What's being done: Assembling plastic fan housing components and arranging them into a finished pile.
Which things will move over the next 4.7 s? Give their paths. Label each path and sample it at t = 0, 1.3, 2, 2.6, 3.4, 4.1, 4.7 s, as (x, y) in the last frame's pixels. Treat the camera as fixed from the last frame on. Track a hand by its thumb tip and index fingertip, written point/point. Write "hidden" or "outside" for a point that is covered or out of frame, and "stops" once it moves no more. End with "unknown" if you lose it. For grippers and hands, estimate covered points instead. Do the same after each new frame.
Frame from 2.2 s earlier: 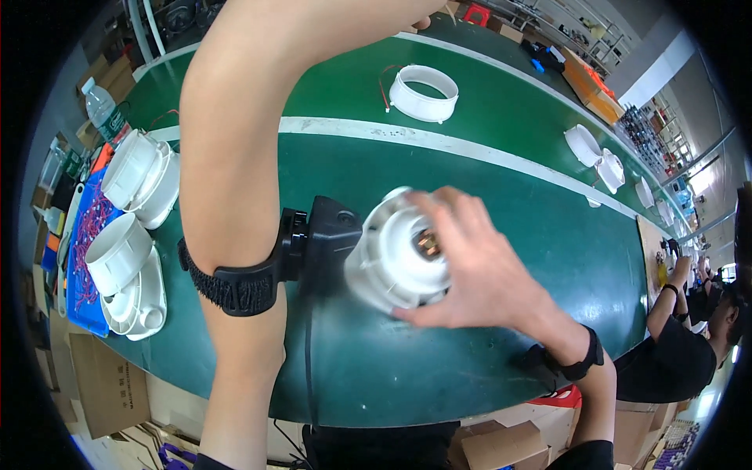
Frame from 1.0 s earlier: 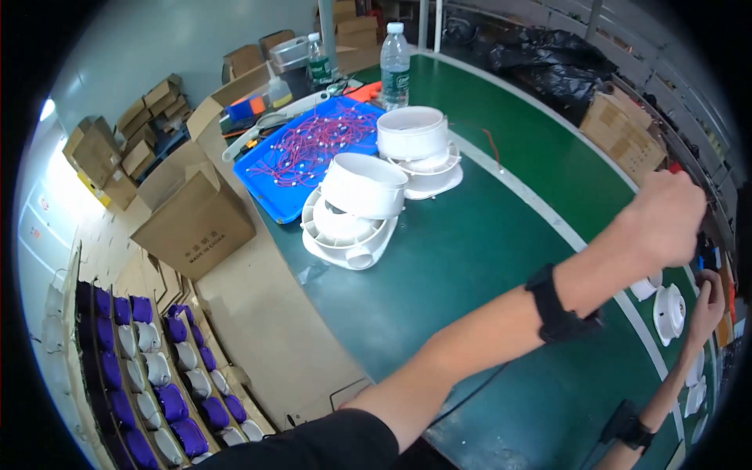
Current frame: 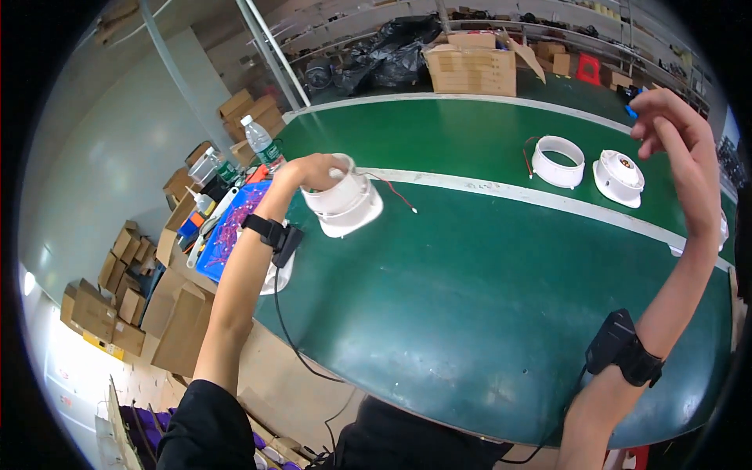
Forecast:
white plastic ring with wire: (333, 188) (493, 160) (507, 123) (525, 137) (509, 133) (511, 132) (513, 146)
white fan base with motor: (351, 214) (432, 247) stops
left hand: (336, 184)/(344, 177) (465, 84)/(480, 88) (490, 107)/(476, 47) (469, 76)/(476, 57) (459, 96)/(467, 77) (472, 87)/(487, 60) (457, 81)/(487, 77)
right hand: (656, 118)/(634, 107) (534, 187)/(496, 147) (519, 154)/(506, 105) (548, 126)/(505, 114) (524, 161)/(496, 111) (510, 182)/(488, 127) (513, 158)/(485, 128)

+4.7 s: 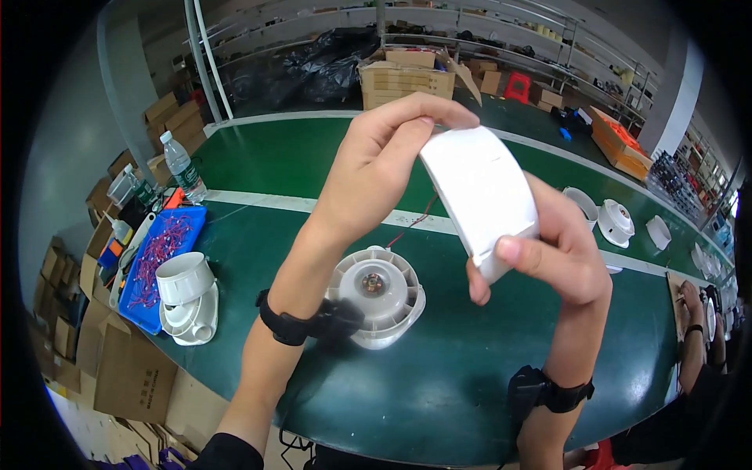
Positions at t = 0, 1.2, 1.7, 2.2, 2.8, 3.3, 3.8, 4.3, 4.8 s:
white plastic ring with wire: (482, 200) (482, 225) (463, 165) (482, 179) (460, 172) (455, 180) stops
white fan base with motor: (375, 296) (375, 296) (375, 296) (375, 296) (375, 296) (375, 296) (386, 283) (539, 196) (546, 203)
left hand: (434, 124)/(466, 120) (435, 203)/(489, 157) (432, 153)/(435, 120) (453, 177)/(465, 104) (399, 138)/(403, 111) (351, 118)/(365, 91) (374, 125)/(384, 99) (366, 123)/(375, 100) (418, 151)/(422, 137)
right hand: (506, 241)/(467, 191) (500, 165)/(458, 174) (473, 209)/(446, 161) (499, 189)/(463, 143) (463, 202)/(460, 192) (372, 300)/(383, 214) (396, 315)/(412, 234) (540, 196)/(580, 176) (529, 168)/(547, 153)

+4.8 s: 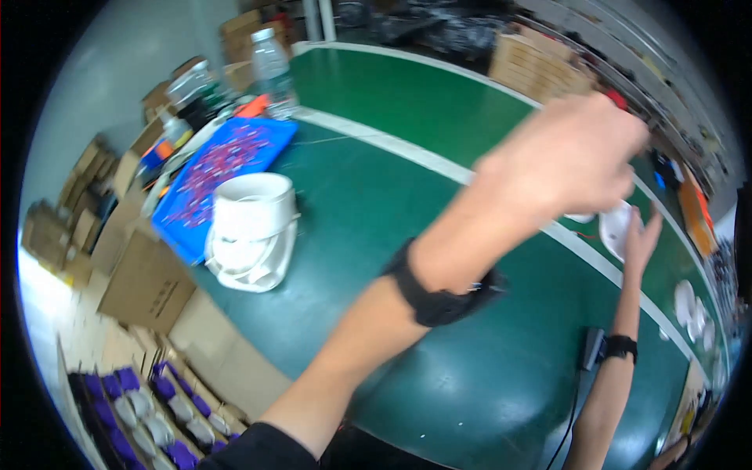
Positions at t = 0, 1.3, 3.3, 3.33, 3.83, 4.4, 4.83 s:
white plastic ring with wire: (254, 206) (337, 187) (580, 159) (578, 161) (646, 150) (639, 138) (629, 121)
white fan base with motor: (250, 258) (320, 249) (425, 294) stops
left hand: (619, 173)/(619, 156) (313, 266)/(285, 188) (576, 120)/(557, 138) (578, 121)/(560, 144) (594, 211)/(601, 197) (607, 151)/(596, 125) (599, 163)/(588, 128)
right hand: (638, 207)/(656, 199) (695, 217)/(676, 188) (564, 238)/(567, 234) (561, 241)/(562, 235) (681, 189)/(628, 137) (596, 201)/(614, 178) (598, 203)/(605, 171)

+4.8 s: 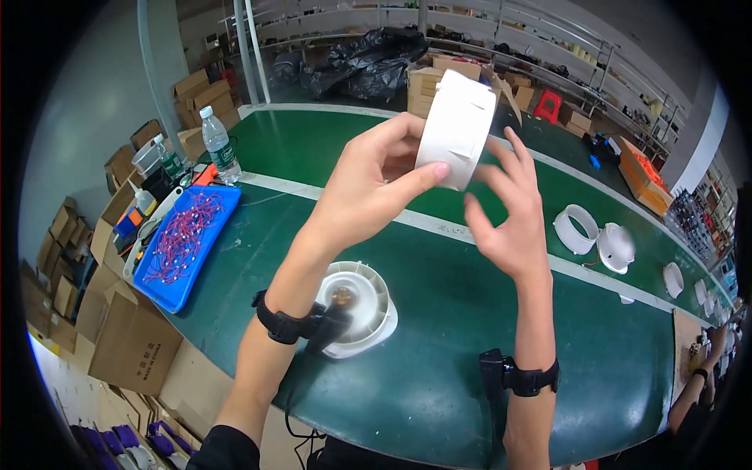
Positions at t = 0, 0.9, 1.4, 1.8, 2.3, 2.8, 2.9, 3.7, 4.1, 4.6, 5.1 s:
white plastic ring with wire: (456, 129) (402, 170) (410, 175) (410, 175) hidden hidden hidden hidden hidden hidden hidden
white fan base with motor: (355, 308) (355, 308) (340, 307) (351, 291) (517, 199) hidden hidden hidden hidden hidden hidden
left hand: (447, 170)/(440, 145) (345, 109)/(351, 97) (364, 110)/(369, 99) (338, 111)/(346, 97) (318, 104)/(330, 96) (211, 280)/(212, 271) (191, 393)/(187, 387) (294, 453)/(268, 441) outside unknown
right hand: (475, 201)/(473, 173) (422, 198)/(418, 175) (345, 343)/(326, 259) (358, 328)/(353, 251) (500, 195)/(530, 168) (307, 147)/(316, 143) (182, 231)/(192, 223) (254, 392)/(253, 390) (188, 408)/(191, 406) unknown

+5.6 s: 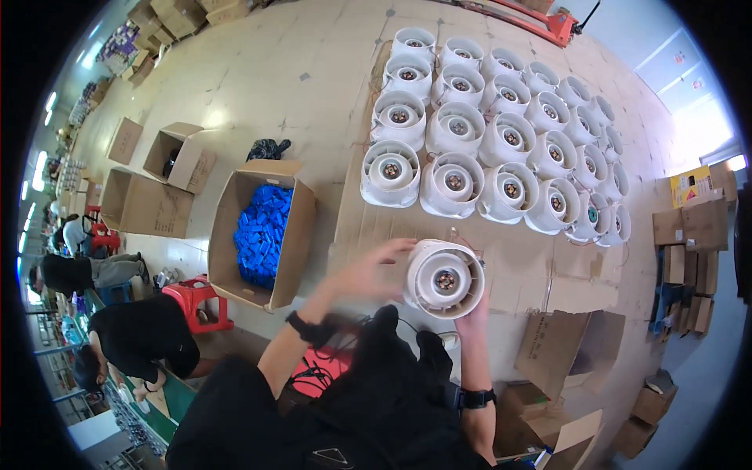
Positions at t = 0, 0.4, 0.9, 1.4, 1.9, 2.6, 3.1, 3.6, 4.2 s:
white plastic ring with wire: (447, 281) (490, 321) (536, 365) (513, 466) outside outside outside outside outside
white fan base with motor: (443, 277) (489, 308) (535, 352) (510, 461) outside outside outside outside outside
white fan housing with ring: (390, 174) (384, 171) (370, 173) (368, 185) (423, 451) (396, 467) stops
left hand: (396, 281)/(403, 237) (366, 169)/(356, 163) (348, 159)/(342, 160) (354, 180)/(359, 165) (443, 447)/(446, 445) (411, 469)/(415, 466) (404, 468)/(414, 466) (409, 466)/(416, 465) (408, 462)/(414, 463)
right hand: (478, 274)/(464, 261) (525, 314)/(514, 298) (559, 371)/(557, 354) outside/(511, 467) outside outside outside outside outside

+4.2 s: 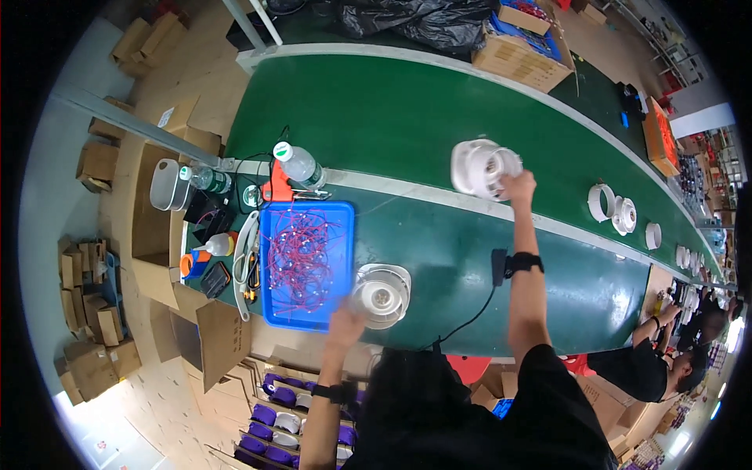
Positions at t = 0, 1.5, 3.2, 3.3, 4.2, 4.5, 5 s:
white fan base with motor: (478, 168) hidden hidden hidden (551, 177) stops
white fan housing with ring: outside outside outside outside (386, 302) (379, 230) (381, 223)
white fan housing with ring: outside outside outside outside (479, 279) (453, 287) (442, 280)
left hand: (363, 310)/(352, 292) outside outside outside (354, 288)/(349, 277) (352, 222)/(338, 215) (355, 223)/(339, 221)
right hand: (504, 175)/(512, 178) (256, 442)/(258, 438) outside outside (508, 279)/(513, 279) (473, 290)/(472, 290) (454, 282)/(459, 275)

